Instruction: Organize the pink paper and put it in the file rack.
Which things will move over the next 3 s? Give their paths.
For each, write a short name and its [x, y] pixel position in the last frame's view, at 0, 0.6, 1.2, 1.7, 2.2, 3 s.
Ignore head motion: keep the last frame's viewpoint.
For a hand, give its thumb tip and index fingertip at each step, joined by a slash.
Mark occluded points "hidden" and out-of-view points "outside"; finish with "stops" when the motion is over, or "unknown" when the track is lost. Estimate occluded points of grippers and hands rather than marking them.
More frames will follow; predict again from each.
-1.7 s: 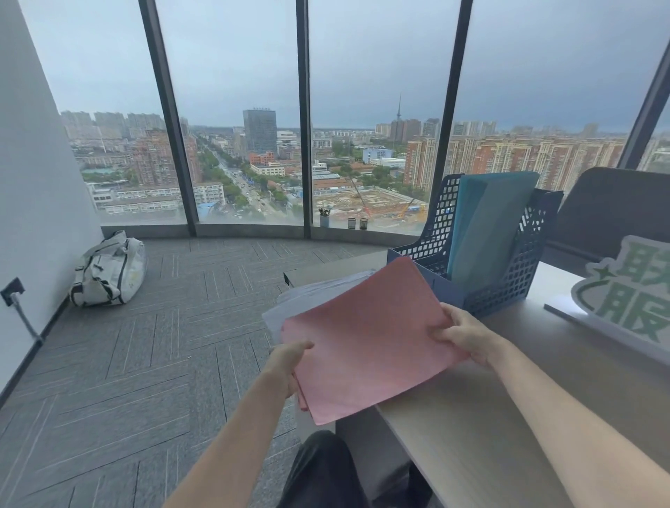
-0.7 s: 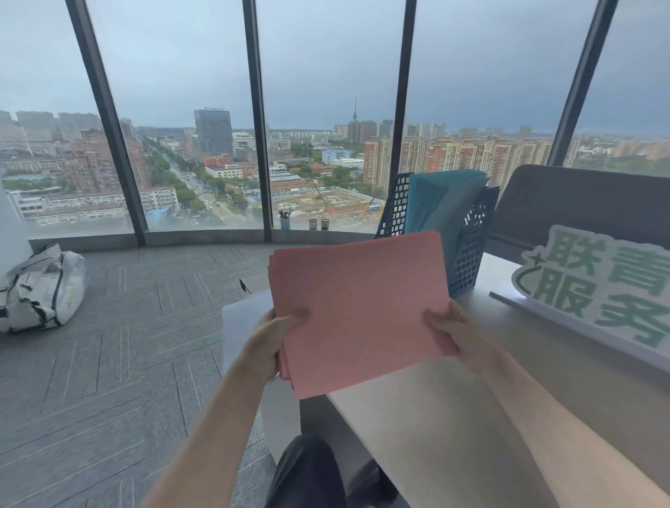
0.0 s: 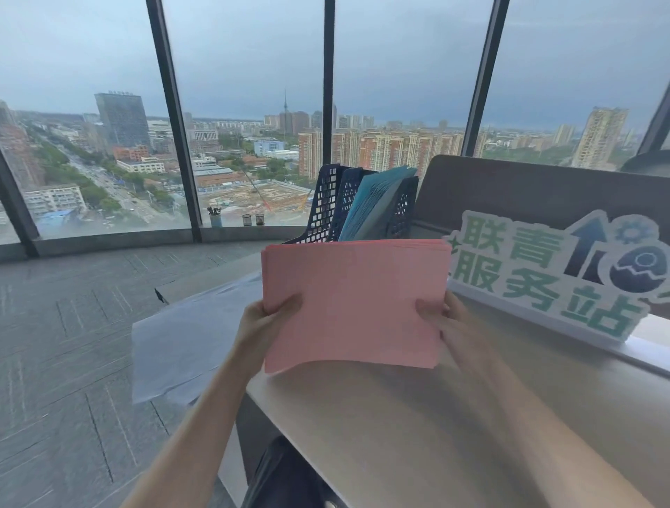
stack of pink paper: [354, 302] [355, 300] [357, 299] [347, 276] [369, 245] [320, 164]
left hand: [301, 300]/[301, 307] [310, 305]/[306, 300] [312, 304]/[308, 303] [304, 289]/[304, 292] [289, 255]/[294, 251] [287, 189]/[288, 190]
right hand: [417, 305]/[418, 288] [422, 287]/[425, 269] [424, 291]/[426, 278] [410, 315]/[419, 304] [413, 262]/[417, 249] [373, 144]/[369, 132]

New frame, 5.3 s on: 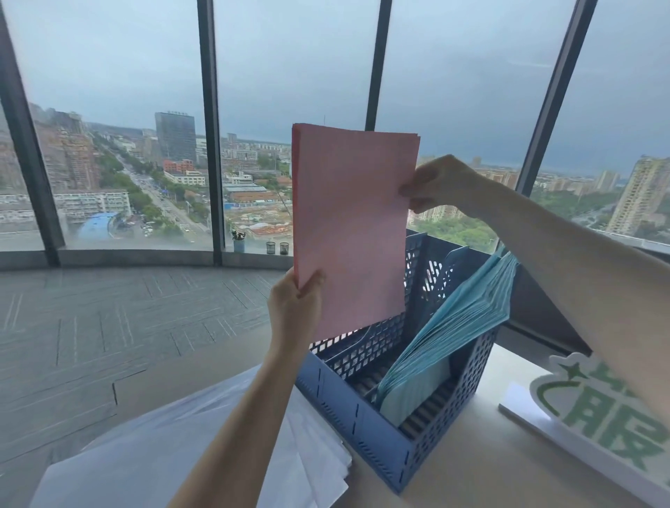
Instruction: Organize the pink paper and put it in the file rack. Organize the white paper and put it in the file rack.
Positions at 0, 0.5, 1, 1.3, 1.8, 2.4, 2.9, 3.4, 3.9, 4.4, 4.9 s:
stack of pink paper: [351, 228] [386, 261] [390, 280] [390, 289] [389, 295] [385, 298] stops
stack of white paper: [188, 456] [188, 456] [188, 456] [188, 456] [188, 456] [188, 456] [188, 456] [188, 456] [188, 456] [204, 479] [191, 500]
right hand: [401, 192]/[405, 193] [434, 233]/[438, 219] [446, 241]/[450, 237] [443, 240]/[452, 247] [448, 237]/[441, 227] [448, 231]/[439, 221] [443, 215]/[442, 207] [442, 240]/[428, 233] [355, 418]/[348, 413] outside outside

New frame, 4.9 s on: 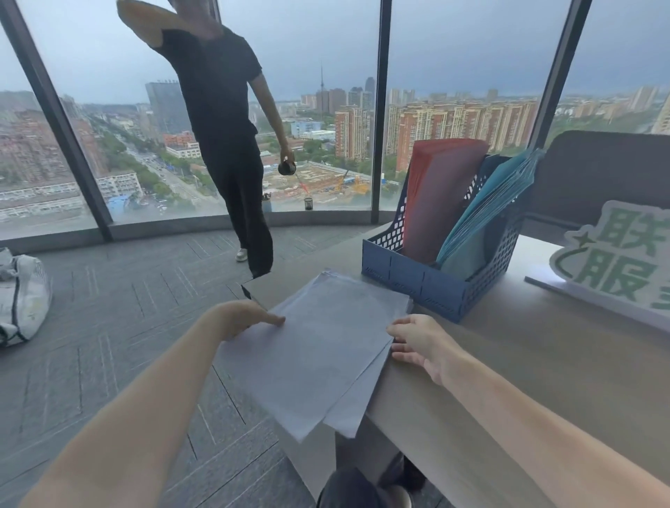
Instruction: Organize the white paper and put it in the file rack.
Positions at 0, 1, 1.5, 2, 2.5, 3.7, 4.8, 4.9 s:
stack of white paper: [314, 348] [327, 356] [352, 318] [460, 267] [502, 297] [507, 281] [492, 303] [495, 305]
left hand: [285, 324]/[264, 325] [302, 345]/[303, 341] [326, 329]/[327, 307] [426, 295]/[431, 288] [480, 310]/[471, 296] [485, 292]/[478, 308] [486, 335]/[477, 327] [484, 334]/[482, 328]
right hand: [387, 329]/[391, 327] [388, 344]/[396, 330] [393, 310]/[397, 308] [545, 285]/[544, 273] [635, 290]/[644, 263] [604, 274]/[604, 257] [579, 327]/[567, 303] [585, 325]/[570, 301]

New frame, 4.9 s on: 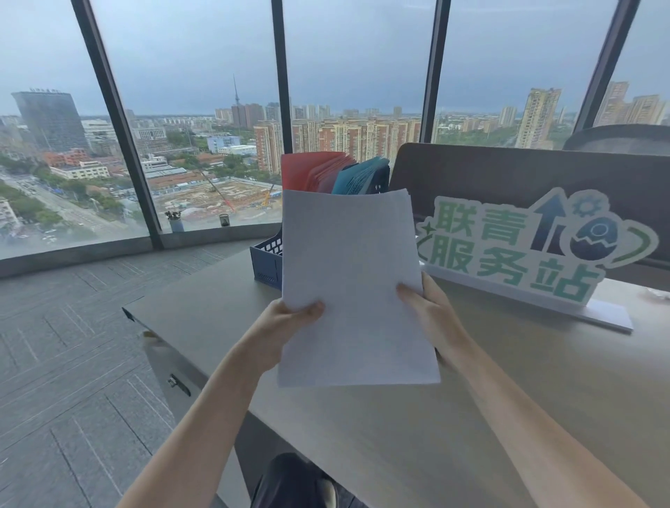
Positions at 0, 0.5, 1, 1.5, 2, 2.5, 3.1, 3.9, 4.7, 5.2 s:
stack of white paper: [354, 288] [366, 263] [359, 264] [303, 236] [235, 156] [228, 132] [218, 112] [257, 160] [280, 185] [280, 202]
left hand: [326, 311]/[329, 307] [291, 286]/[318, 272] [329, 311]/[325, 293] [257, 280]/[260, 268] [185, 196]/[185, 182] [176, 160]/[174, 151] [161, 139]/[153, 121] [226, 211]/[219, 206] [269, 241]/[267, 239] [275, 225]/[270, 231]
right hand: [397, 291]/[389, 274] [411, 274]/[407, 257] [399, 280]/[401, 261] [403, 201]/[393, 189] [329, 121]/[314, 109] [303, 107]/[290, 99] [287, 98]/[275, 90] [298, 121]/[289, 118] [308, 139]/[304, 135] [308, 157]/[301, 154]

